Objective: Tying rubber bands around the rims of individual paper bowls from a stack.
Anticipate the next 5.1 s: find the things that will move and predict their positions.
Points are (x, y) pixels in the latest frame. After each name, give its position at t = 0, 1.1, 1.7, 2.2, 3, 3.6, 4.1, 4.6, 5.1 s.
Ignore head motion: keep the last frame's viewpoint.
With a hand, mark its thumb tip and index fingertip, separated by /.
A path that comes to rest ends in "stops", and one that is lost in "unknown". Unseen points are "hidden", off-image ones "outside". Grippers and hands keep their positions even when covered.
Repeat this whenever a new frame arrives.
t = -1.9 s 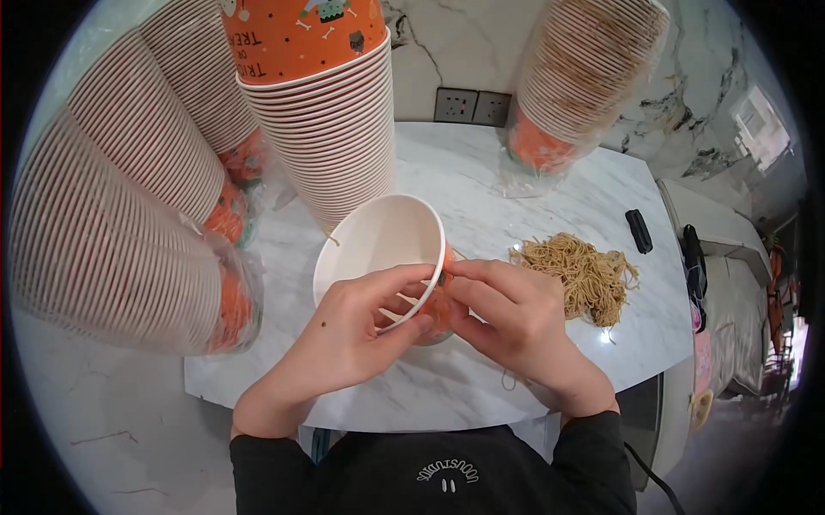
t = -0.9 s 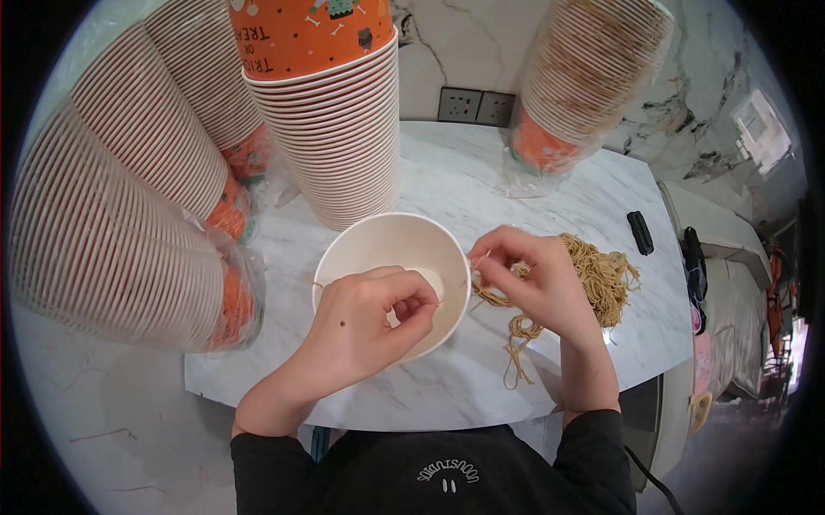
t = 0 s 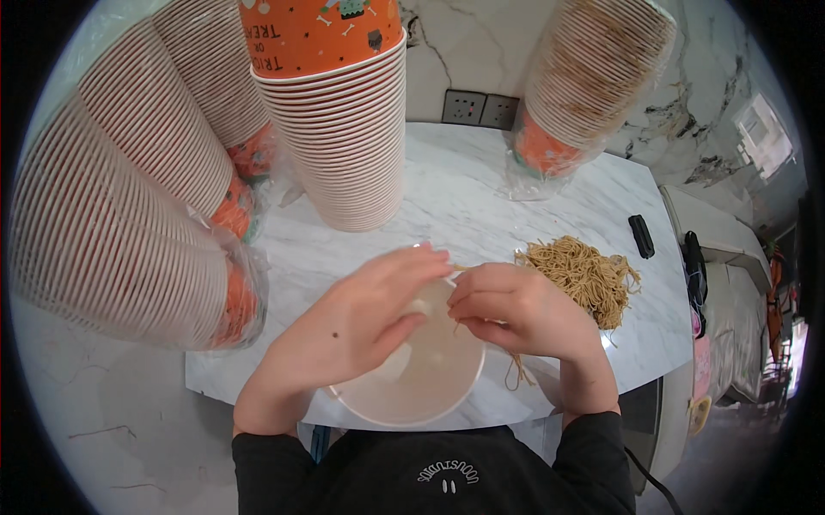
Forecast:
orange Halloween paper bowl: (407, 350) (411, 358) (409, 361) (419, 354) (417, 363) stops
piece of tan twine: (455, 270) (426, 289) (423, 280) (430, 270) (439, 279) (435, 289) (433, 285) (423, 282) (432, 282)
left hand: (422, 314)/(445, 276) (419, 303)/(443, 258) (412, 283)/(423, 267) (422, 276)/(431, 248) (429, 283)/(415, 281) (428, 283)/(416, 294) (429, 280)/(415, 289) (423, 290)/(418, 282) (424, 290)/(418, 276)
right hand: (473, 323)/(464, 315) (445, 313)/(435, 303) (442, 299)/(438, 289) (442, 276)/(442, 271) (449, 278)/(446, 267) (436, 310)/(445, 294) (437, 299)/(445, 288) stops

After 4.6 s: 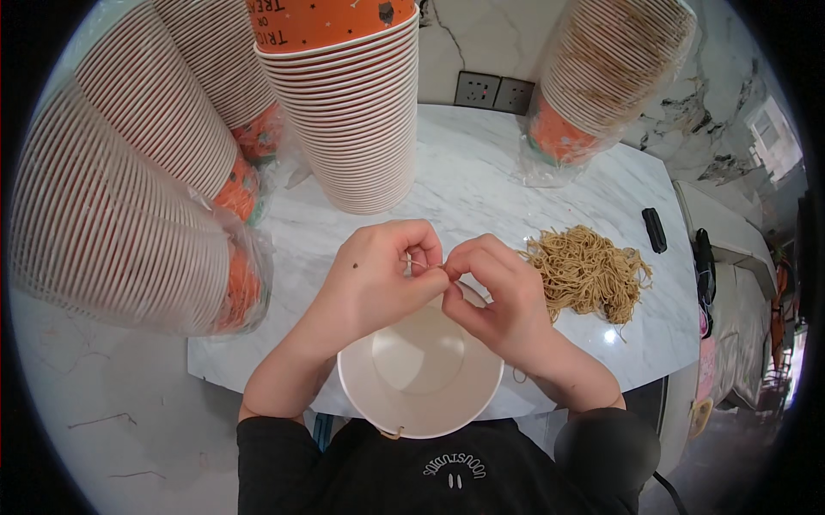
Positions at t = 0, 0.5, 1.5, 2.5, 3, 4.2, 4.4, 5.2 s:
orange Halloween paper bowl: (420, 357) (424, 356) (435, 345) (437, 350) (438, 350) stops
piece of tan twine: (432, 268) (441, 269) (448, 255) (448, 262) (448, 264) (450, 257) (451, 258) (444, 254)
left hand: (432, 276)/(427, 268) (433, 276)/(427, 262) (438, 254)/(436, 248) (433, 261)/(436, 247) (434, 265)/(432, 252) (438, 257)/(440, 240) (438, 259)/(429, 247) (417, 262)/(430, 253)
right hand: (449, 287)/(456, 275) (448, 285)/(454, 273) (456, 262)/(460, 252) (456, 272)/(459, 258) (458, 261)/(457, 258) (456, 249)/(457, 256) (457, 254)/(454, 260) (449, 257)/(449, 254)

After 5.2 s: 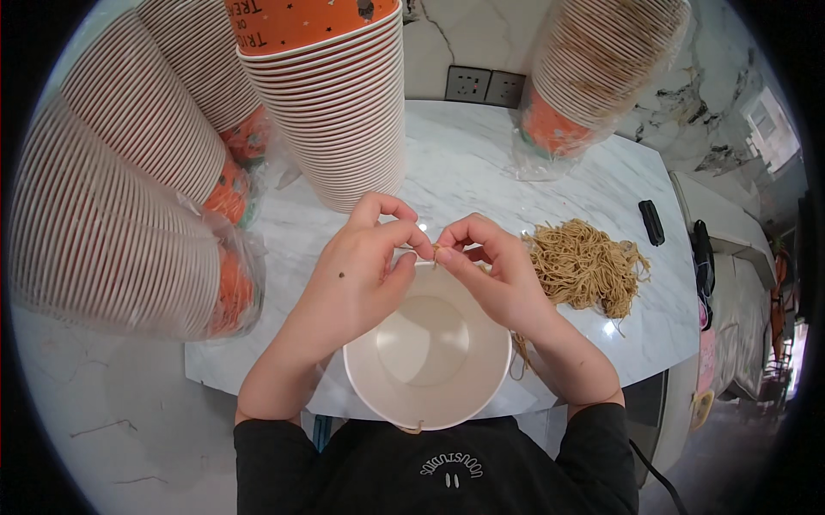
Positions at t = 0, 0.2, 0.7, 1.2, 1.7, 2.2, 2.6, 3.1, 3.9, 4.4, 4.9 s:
orange Halloween paper bowl: (427, 344) (427, 343) (429, 342) (429, 343) (427, 344) (431, 351) (431, 348) (424, 352) (482, 287) (513, 109) (504, 136)
piece of tan twine: (434, 252) (433, 253) (435, 256) (427, 259) (432, 263) (427, 268) (420, 264) (377, 371) (474, 297) (495, 265) (515, 232)
left hand: (408, 261)/(420, 252) (410, 262)/(422, 252) (422, 258)/(417, 255) (409, 255)/(403, 252) (434, 273)/(429, 250) (403, 270)/(405, 262) (385, 267)/(389, 246) (389, 287)/(405, 275) (384, 394)/(390, 400) (415, 206)/(417, 198) (430, 213)/(429, 191)
right hand: (440, 255)/(440, 252) (442, 259)/(443, 252) (442, 267)/(448, 254) (441, 272)/(448, 262) (441, 274)/(450, 263) (442, 283)/(451, 273) (446, 279)/(457, 270) (433, 284)/(436, 259) (531, 236)/(529, 219) (538, 152)/(544, 140) (508, 170)/(511, 158)

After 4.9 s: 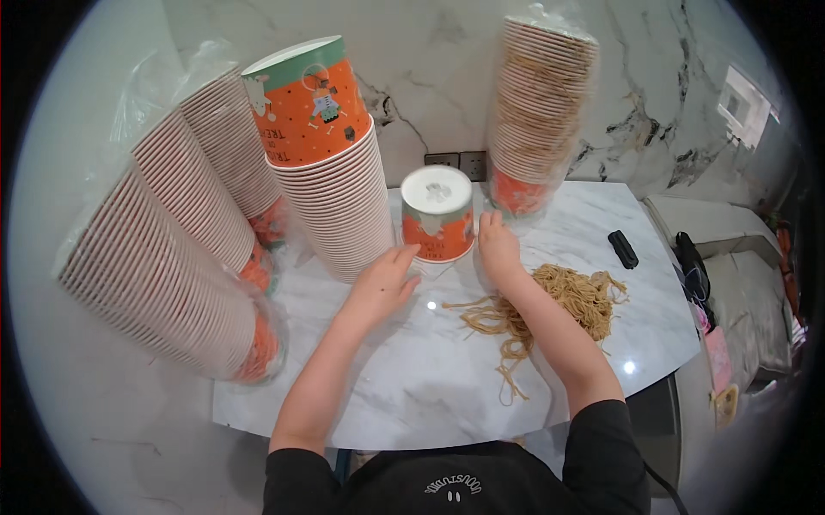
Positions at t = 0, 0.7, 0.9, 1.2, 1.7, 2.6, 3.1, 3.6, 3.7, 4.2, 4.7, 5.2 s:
orange Halloween paper bowl: (308, 103) (311, 93) (309, 87) (281, 30) (282, 223) (337, 265) (344, 249) (286, 326) (363, 359) (445, 367) (440, 280) (440, 280)
short stack of orange paper bowls: hidden (332, 157) (329, 151) (315, 96) (387, 254) (390, 329) (387, 330) (340, 230) (327, 292) stops
piece of tan twine: hidden hidden hidden hidden hidden hidden hidden hidden hidden (454, 305) (472, 296) (493, 284)
left hand: (417, 277)/(415, 260) (327, 105)/(236, 95) (325, 96)/(237, 83) (289, 39)/(197, 46) (295, 289)/(234, 263) (353, 321)/(278, 289) (372, 309)/(254, 261) (286, 336)/(301, 296) (308, 338)/(341, 308) (390, 363)/(450, 371) (367, 366)/(425, 368) (460, 377)/(461, 348)
right hand: (485, 235)/(485, 224) (318, 192)/(375, 126) (322, 189)/(372, 127) (321, 197)/(360, 132) (406, 203)/(380, 208) (411, 281)/(398, 280) (408, 283)/(393, 284) (400, 301)/(403, 290) (403, 303)/(406, 284) (469, 300)/(472, 298) (471, 295)/(471, 288) (489, 281)/(491, 276)

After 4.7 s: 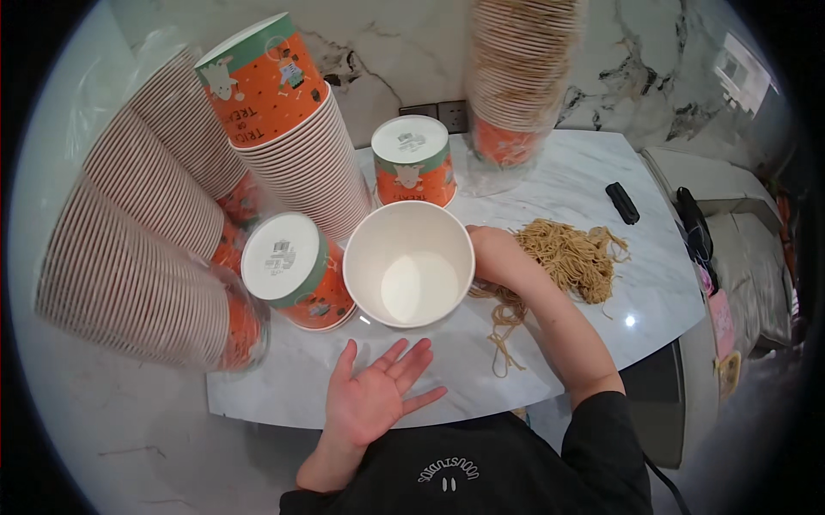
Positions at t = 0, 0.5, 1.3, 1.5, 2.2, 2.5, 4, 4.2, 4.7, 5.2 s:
orange Halloween paper bowl: (409, 264) (409, 264) (409, 264) (409, 264) (409, 264) (409, 264) (409, 264) (408, 258) (429, 278) (424, 280)
piece of tan twine: (459, 257) (479, 243) (529, 248) (592, 271) (470, 276) (456, 286) (464, 273) (479, 273) (451, 263) (447, 262)
left hand: (348, 343)/(409, 341) (441, 357)/(440, 325) (491, 347)/(495, 329) (495, 346)/(507, 306) (454, 287)/(460, 270) (443, 288)/(445, 268) (457, 305)/(448, 273) (456, 339)/(460, 287) (425, 287)/(438, 250) (435, 282)/(444, 254)
right hand: (457, 255)/(458, 248) (475, 241)/(477, 234) (570, 214)/(566, 209) (711, 231)/(707, 220) (483, 281)/(485, 269) (471, 294)/(473, 282) (476, 281)/(473, 269) (486, 277)/(485, 266) (469, 270)/(466, 259) (460, 272)/(461, 260)

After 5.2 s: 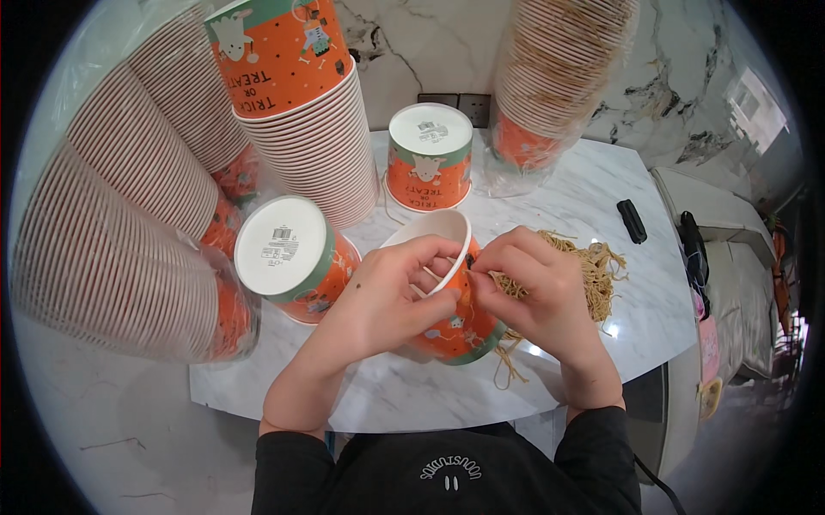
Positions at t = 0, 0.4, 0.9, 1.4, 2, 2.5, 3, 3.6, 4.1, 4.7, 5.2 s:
orange Halloween paper bowl: (449, 291) (440, 293) (441, 295) (462, 291) (474, 278) (452, 267) (449, 296) (449, 288) (443, 319) (405, 321) (418, 324)
piece of tan twine: (470, 272) (469, 270) (484, 274) (491, 286) (481, 263) (461, 255) (463, 265) (485, 289) (463, 295) (451, 259) (491, 235)
left hand: (454, 291)/(465, 261) (459, 277)/(474, 266) (453, 282)/(452, 276) (441, 256)/(438, 255) (466, 256)/(475, 234) (470, 264)/(477, 257) (469, 280)/(476, 274) (499, 303)/(502, 277) (438, 308)/(436, 306) (425, 288)/(423, 280) (437, 285)/(445, 242)
right hand: (483, 283)/(487, 271) (486, 283)/(487, 271) (514, 277)/(510, 269) (524, 272)/(509, 263) (497, 277)/(499, 262) (493, 265)/(501, 257) (485, 270)/(485, 242) (495, 262)/(489, 240) (483, 267)/(475, 253) (468, 252)/(456, 240) (473, 287)/(448, 273)

